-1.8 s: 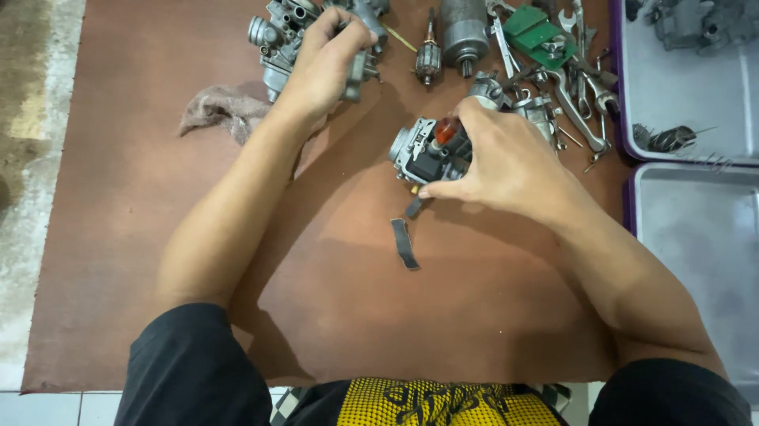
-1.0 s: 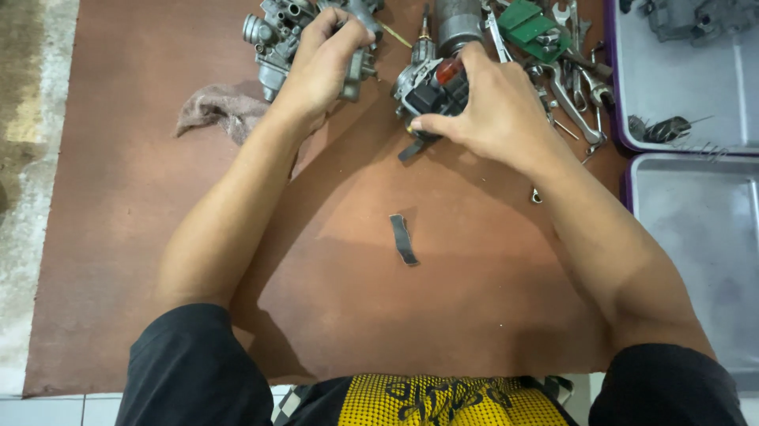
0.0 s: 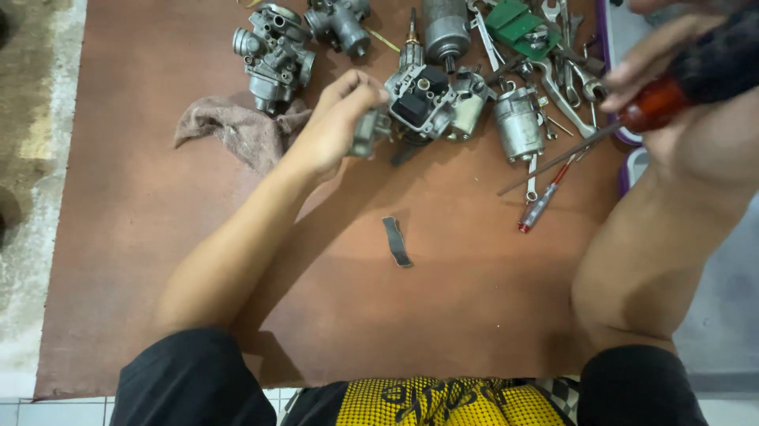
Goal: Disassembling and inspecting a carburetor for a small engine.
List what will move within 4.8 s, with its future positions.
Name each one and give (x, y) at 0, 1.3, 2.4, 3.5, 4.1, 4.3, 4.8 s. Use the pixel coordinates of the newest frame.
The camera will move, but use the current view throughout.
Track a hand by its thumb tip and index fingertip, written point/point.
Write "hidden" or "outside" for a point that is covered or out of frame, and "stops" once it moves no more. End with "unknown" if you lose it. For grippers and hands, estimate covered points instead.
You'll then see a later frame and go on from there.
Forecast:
gray metal float bowl: (371, 130) (446, 209) (442, 205) stops
long screwdriver with red and black handle: (655, 104) (716, 155) (695, 180) (673, 192) (635, 219) (662, 204) (674, 185)
left hand: (380, 95)/(383, 94) (459, 176)/(456, 184) (447, 161)/(454, 187) (444, 165)/(449, 187) (443, 168)/(449, 185) (443, 163)/(448, 186) (441, 161)/(450, 184)
right hand: outside/(639, 20) (750, 108)/(725, 135) (707, 180)/(709, 165) (727, 167)/(685, 174) (630, 230)/(668, 235) (658, 169)/(708, 161) (758, 148)/(719, 184)

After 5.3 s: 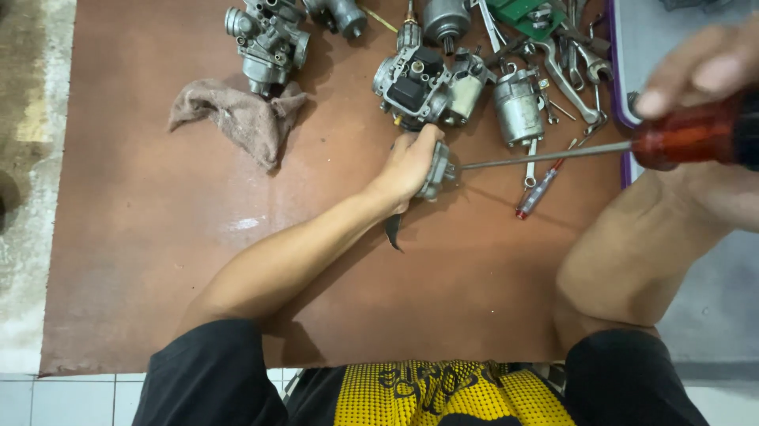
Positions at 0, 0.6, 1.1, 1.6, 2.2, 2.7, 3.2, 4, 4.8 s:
long screwdriver with red and black handle: (670, 142) (659, 157) (651, 126) (660, 146) (670, 123) (672, 127) (670, 114) (691, 124) (682, 106)
right hand: (744, 152)/(725, 100) (753, 121)/(740, 150) outside/(740, 74) outside/(740, 144) outside/(727, 93) (705, 123)/(730, 132) outside/(724, 100) outside/(742, 118) outside/(748, 100)

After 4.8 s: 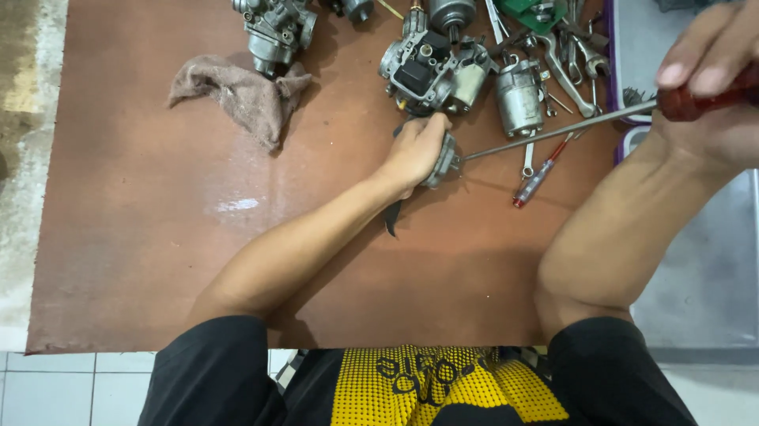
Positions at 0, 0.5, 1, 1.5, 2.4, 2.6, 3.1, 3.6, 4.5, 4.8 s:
gray metal float bowl: (444, 161) (440, 157) (437, 155) (442, 155) (450, 146) (456, 142) (483, 125) (503, 116) (440, 104) (440, 115)
long screwdriver with red and black handle: (687, 101) (744, 69) (553, 55) (503, 77) (512, 44) stops
left hand: (441, 118)/(452, 144) (437, 114)/(448, 136) (436, 107)/(447, 132) (439, 92)/(459, 139) (422, 90)/(467, 110) (417, 91)/(461, 110) (426, 94)/(476, 91) (432, 100)/(479, 91) (406, 70)/(450, 70) (409, 78)/(454, 82)
right hand: outside/(750, 96) outside/(745, 31) outside (500, 23)/outside (485, 159)/(458, 115) (495, 146)/(463, 112) (513, 124)/(485, 89) (525, 106)/(499, 79) (461, 157)/(468, 66) (479, 142)/(473, 76)

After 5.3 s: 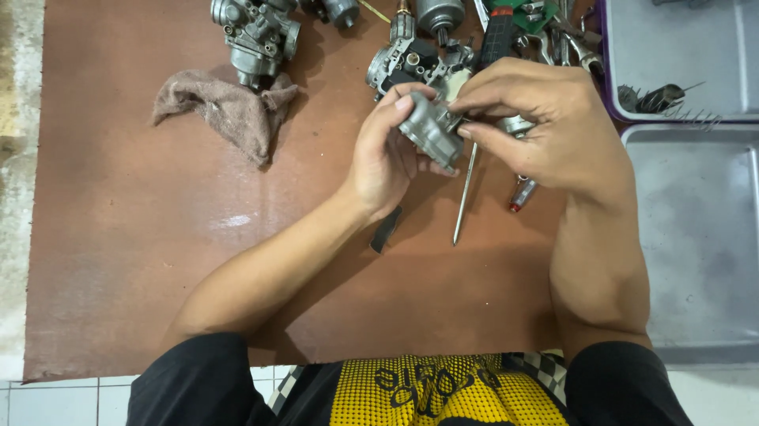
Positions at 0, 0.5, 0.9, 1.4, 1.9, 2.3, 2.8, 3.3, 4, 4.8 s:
gray metal float bowl: (431, 129) (426, 129) (424, 122) (422, 120) (419, 122) (422, 121) (424, 123) (423, 123) (423, 120) (440, 95)
left hand: (405, 102)/(433, 95) (431, 129)/(428, 97) (424, 114)/(424, 91) (397, 83)/(417, 84) (391, 81)/(436, 93) (392, 77)/(453, 92) (392, 69)/(437, 101) (389, 70)/(434, 103) (384, 66)/(432, 105) (374, 66)/(438, 76)
right hand: (468, 136)/(454, 108) (466, 137)/(467, 116) (464, 131)/(456, 120) (470, 88)/(474, 85) (485, 82)/(483, 97) (474, 107)/(461, 85) (466, 108)/(454, 96) (462, 106)/(451, 96) (453, 142)/(451, 93) (487, 81)/(462, 61)

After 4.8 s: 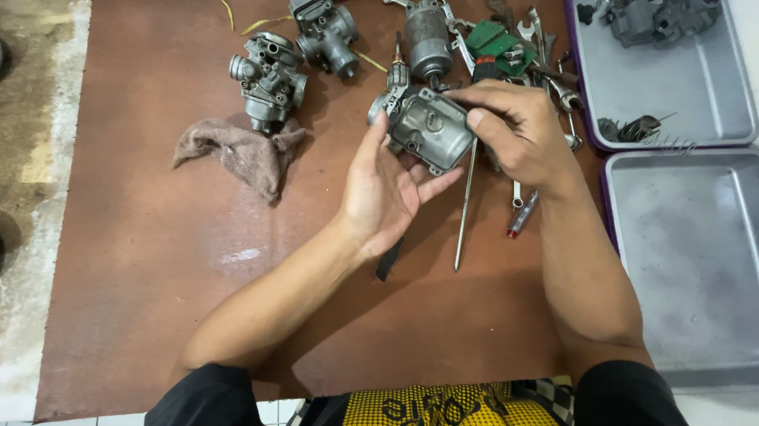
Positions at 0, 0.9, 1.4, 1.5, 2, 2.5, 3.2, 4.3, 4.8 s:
gray metal float bowl: (432, 129) (457, 116) (456, 116) (455, 118) (451, 127) (435, 146) (433, 154) hidden (690, 114)
left hand: (373, 107)/(430, 114) (427, 148)/(430, 107) (431, 148)/(437, 105) (427, 143)/(443, 111) (398, 128)/(439, 116) (383, 127)/(427, 120) (396, 126)/(430, 104) (318, 77)/(341, 43) (304, 73)/(331, 48)
right hand: (471, 116)/(449, 101) (466, 95)/(478, 65) (480, 89)/(480, 82) (475, 87)/(482, 79) (500, 78)/(506, 71) (494, 101)/(481, 104) (455, 177)/(425, 124) unknown

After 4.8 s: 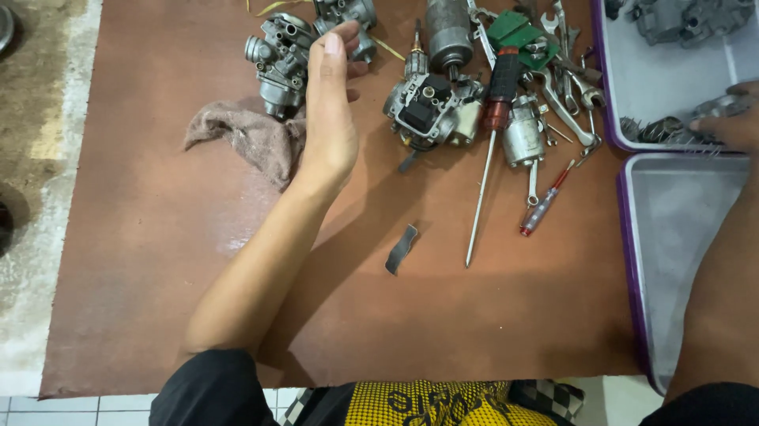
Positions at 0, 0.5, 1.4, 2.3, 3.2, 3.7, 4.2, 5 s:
open carburetor body with black floats: (423, 110) (423, 110) (440, 139) (434, 143) (430, 147) (419, 147) (414, 147) (411, 150)
gray metal float bowl: (723, 110) (733, 130) stops
small open-end wrench: hidden hidden hidden hidden hidden (566, 113) (592, 94) (460, 106)
left hand: (330, 49)/(356, 25) (334, 52)/(363, 29) (379, 76)/(394, 74) (405, 103)/(424, 114) (402, 102)/(416, 128) (390, 101)/(416, 128) stops
right hand: (699, 124)/(733, 89) (689, 53)/(698, 37) (430, 168)/(438, 99) (414, 181)/(428, 98) (570, 88)/(567, 58) (566, 128)/(567, 119) (590, 107)/(594, 102) (463, 105)/(497, 76)

